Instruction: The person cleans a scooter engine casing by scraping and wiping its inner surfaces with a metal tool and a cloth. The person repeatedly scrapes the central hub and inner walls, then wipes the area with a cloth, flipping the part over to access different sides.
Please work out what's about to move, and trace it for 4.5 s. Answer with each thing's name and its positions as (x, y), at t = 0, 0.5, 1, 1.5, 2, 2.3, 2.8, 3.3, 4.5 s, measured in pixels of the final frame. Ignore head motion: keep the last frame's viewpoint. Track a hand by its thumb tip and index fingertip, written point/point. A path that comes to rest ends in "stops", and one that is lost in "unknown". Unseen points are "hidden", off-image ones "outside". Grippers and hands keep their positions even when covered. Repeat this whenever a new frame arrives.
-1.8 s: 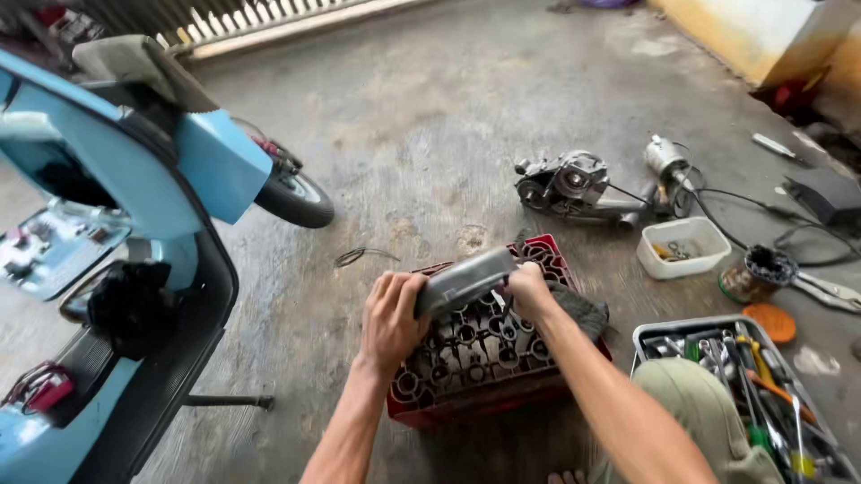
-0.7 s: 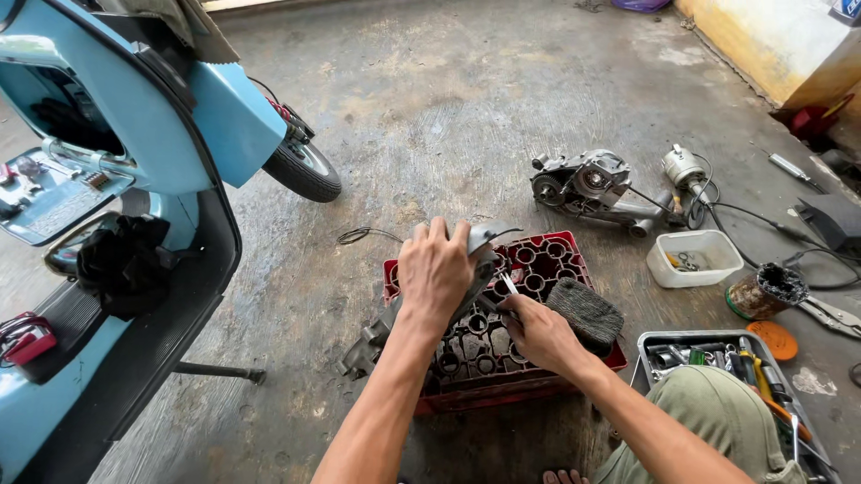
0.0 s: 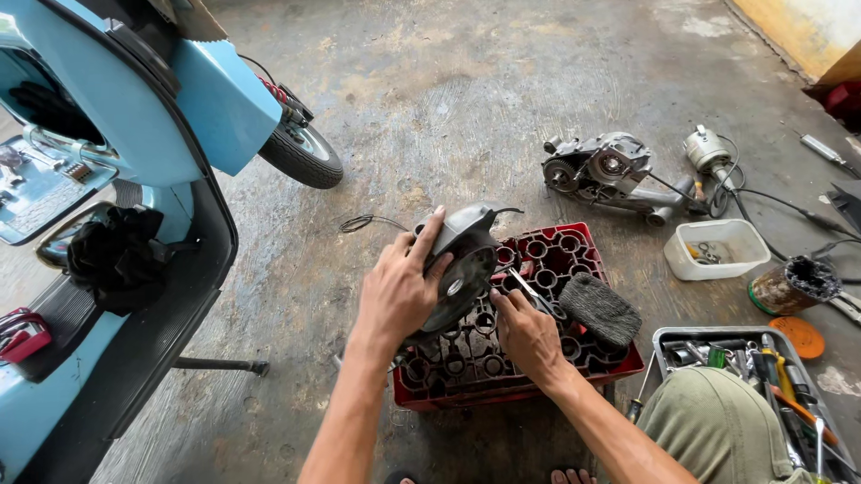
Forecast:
grey engine casing half with round hub and curved shroud: (451, 280) (442, 283) (433, 278) (424, 277) (428, 281) (426, 279) (430, 279) stops
thin dark metal scraper: (495, 296) (486, 295) (477, 294) (468, 293) (468, 301) (472, 308) (476, 310) (458, 310) (473, 303)
left hand: (449, 256)/(438, 215) (443, 254)/(425, 219) (434, 239)/(418, 208) (429, 231)/(414, 200) (430, 232)/(417, 200) (428, 232)/(413, 201) (428, 230)/(415, 200) (435, 233)/(421, 203) (438, 236)/(422, 204)
right hand: (503, 310)/(490, 300) (484, 334)/(469, 333) (489, 302)/(469, 299) (486, 300)/(467, 293) (486, 315)/(479, 312) (474, 318)/(477, 312) (469, 321)/(469, 319) (448, 320)/(448, 319) (473, 306)/(469, 306)

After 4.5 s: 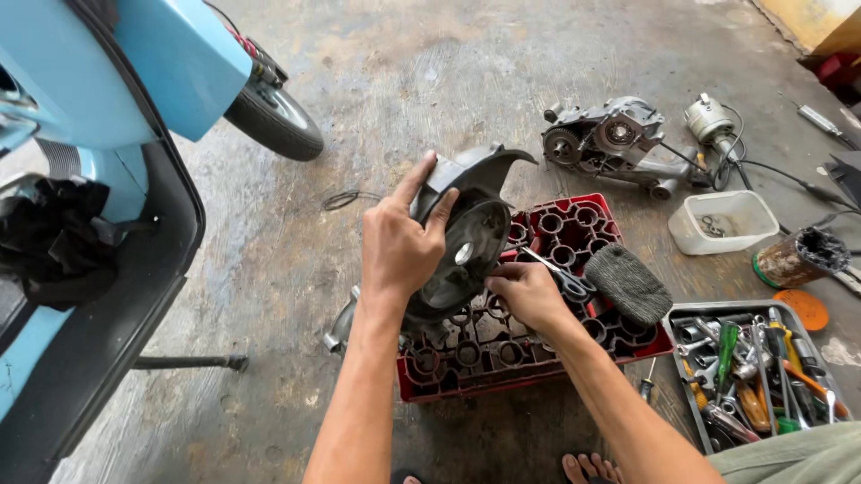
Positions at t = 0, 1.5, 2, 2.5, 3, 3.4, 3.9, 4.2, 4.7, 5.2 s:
grey engine casing half with round hub and curved shroud: (457, 249) (471, 252) (479, 251) (482, 245) (484, 239) (485, 233) (484, 240) (484, 240) (478, 242) (477, 237)
thin dark metal scraper: (488, 280) (479, 292) (475, 313) (476, 306) (491, 302) (506, 294) (508, 297) (525, 291) (507, 300) (493, 298)
right hand: (490, 283)/(484, 283) (474, 299)/(467, 299) (481, 322)/(466, 322) (483, 308)/(474, 317) (472, 308)/(469, 319) (465, 300)/(468, 310) (478, 302)/(474, 315) (496, 297)/(486, 309) (467, 301)/(470, 315) (460, 296)/(470, 314)

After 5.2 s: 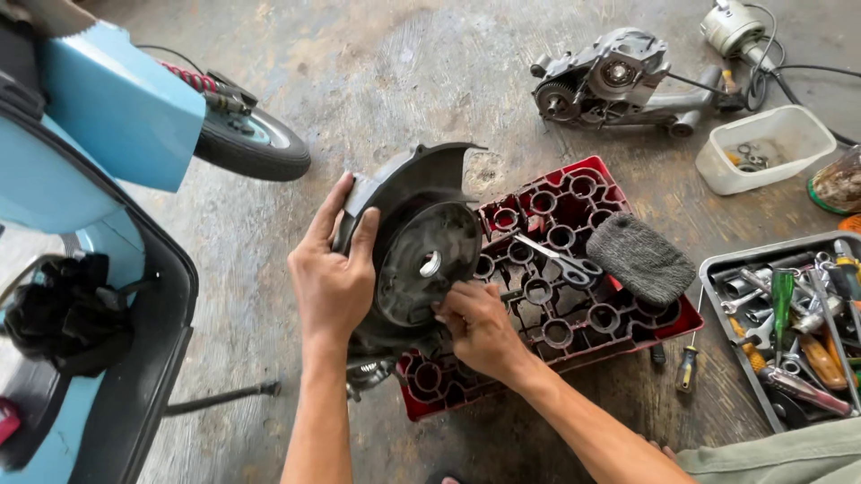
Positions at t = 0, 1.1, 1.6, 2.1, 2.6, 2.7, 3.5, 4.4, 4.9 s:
grey engine casing half with round hub and curved shroud: (418, 259) (421, 253) (423, 255) (416, 260) (415, 261) (415, 261) (428, 250) (441, 246) (433, 246)
thin dark metal scraper: (474, 304) (472, 310) (463, 305) (465, 313) (479, 306) (484, 310) (441, 304) (420, 310) (413, 306)
left hand: (375, 210)/(352, 173) (371, 204)/(348, 169) (371, 207)/(349, 171) (378, 213)/(351, 173) (386, 210)/(357, 170) (382, 211)/(357, 172) (381, 219)/(355, 178) (387, 225)/(353, 184) (370, 214)/(346, 177)
right hand: (438, 308)/(450, 327) (438, 313)/(451, 334) (447, 299)/(445, 306) (441, 315)/(433, 316) (445, 307)/(431, 306) (453, 311)/(443, 308) (439, 318)/(435, 314) (428, 317)/(424, 323) (419, 322)/(416, 324)

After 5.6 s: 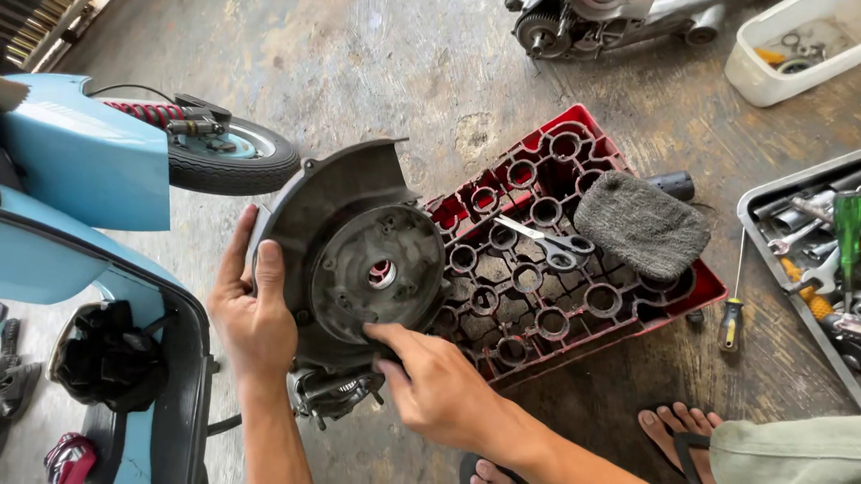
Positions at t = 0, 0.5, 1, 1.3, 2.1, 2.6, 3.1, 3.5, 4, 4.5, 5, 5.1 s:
thin dark metal scraper: (385, 352) (349, 375) (327, 346) (325, 343) (364, 344) (372, 307) (386, 299) (380, 280) (408, 273) (405, 276) (425, 257) (404, 273)
left hand: (269, 246)/(254, 210) (263, 241)/(250, 208) (264, 246)/(251, 216) (270, 240)/(255, 208) (277, 247)/(260, 209) (274, 246)/(249, 204) (276, 247)/(258, 209) (277, 248)/(255, 208) (284, 253)/(259, 212) (293, 258)/(262, 213) (297, 262)/(269, 220) (299, 267)/(268, 223)
right hand: (380, 366)/(367, 328) (336, 362)/(345, 351) (326, 327)/(324, 360) (325, 329)/(325, 371) (361, 354)/(350, 338) (387, 322)/(379, 322) (388, 316)/(381, 306) (393, 307)/(386, 287) (417, 293)/(411, 280) (410, 302)/(410, 283) (429, 276)/(420, 271) (417, 292)/(409, 288)

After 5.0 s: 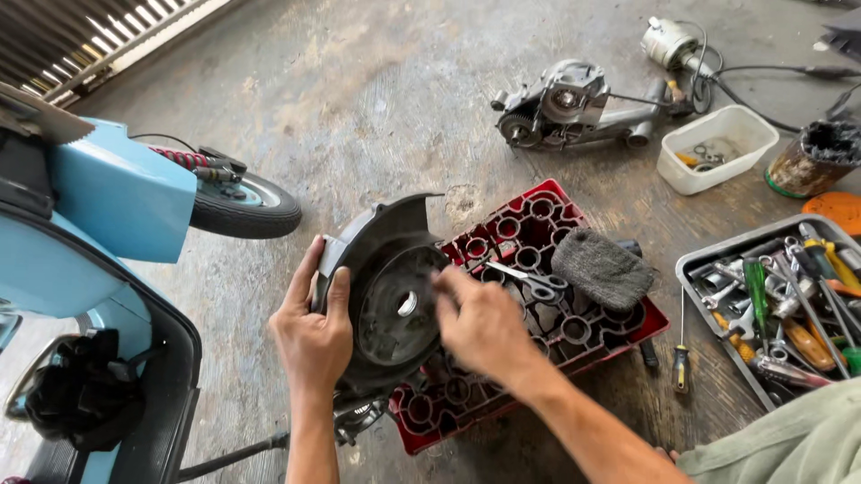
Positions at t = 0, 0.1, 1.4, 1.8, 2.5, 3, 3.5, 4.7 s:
grey engine casing half with round hub and curved shroud: (391, 298) (391, 298) (388, 299) (381, 298) (366, 311) (364, 324) stops
thin dark metal scraper: (437, 282) (421, 294) (468, 310) (451, 286) (452, 272) (452, 273) (460, 284) (464, 287)
right hand: (440, 297)/(432, 295) (431, 310)/(423, 307) (471, 327)/(468, 320) (455, 298)/(450, 297) (462, 291)/(465, 285) (460, 293)/(466, 289) (453, 296)/(453, 290) (473, 312)/(473, 308)

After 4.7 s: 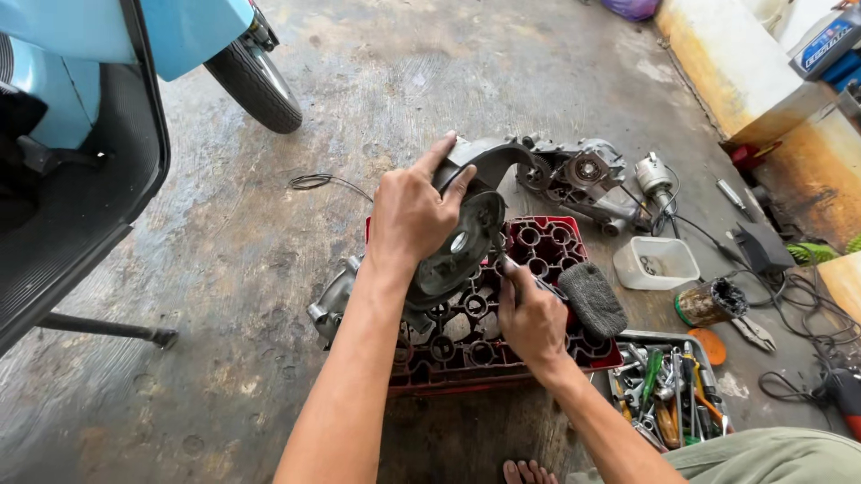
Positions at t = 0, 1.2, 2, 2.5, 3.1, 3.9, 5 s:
grey engine casing half with round hub and curved shroud: (456, 239) (462, 242) (475, 242) (468, 235) (459, 238) (458, 230) (435, 224)
thin dark metal scraper: (504, 261) (499, 273) (482, 298) (501, 256) (480, 268) (477, 245) (485, 238)
left hand: (474, 172)/(460, 140) (484, 182)/(464, 143) (491, 200)/(473, 158) (488, 186)/(467, 147) (484, 182)/(462, 145) (474, 161)/(451, 122) (440, 143)/(430, 117)
right hand: (502, 285)/(502, 282) (500, 289)/(498, 281) (474, 317)/(466, 307) (523, 271)/(507, 259) (492, 278)/(493, 284) (497, 243)/(497, 254) (490, 241)/(500, 207)

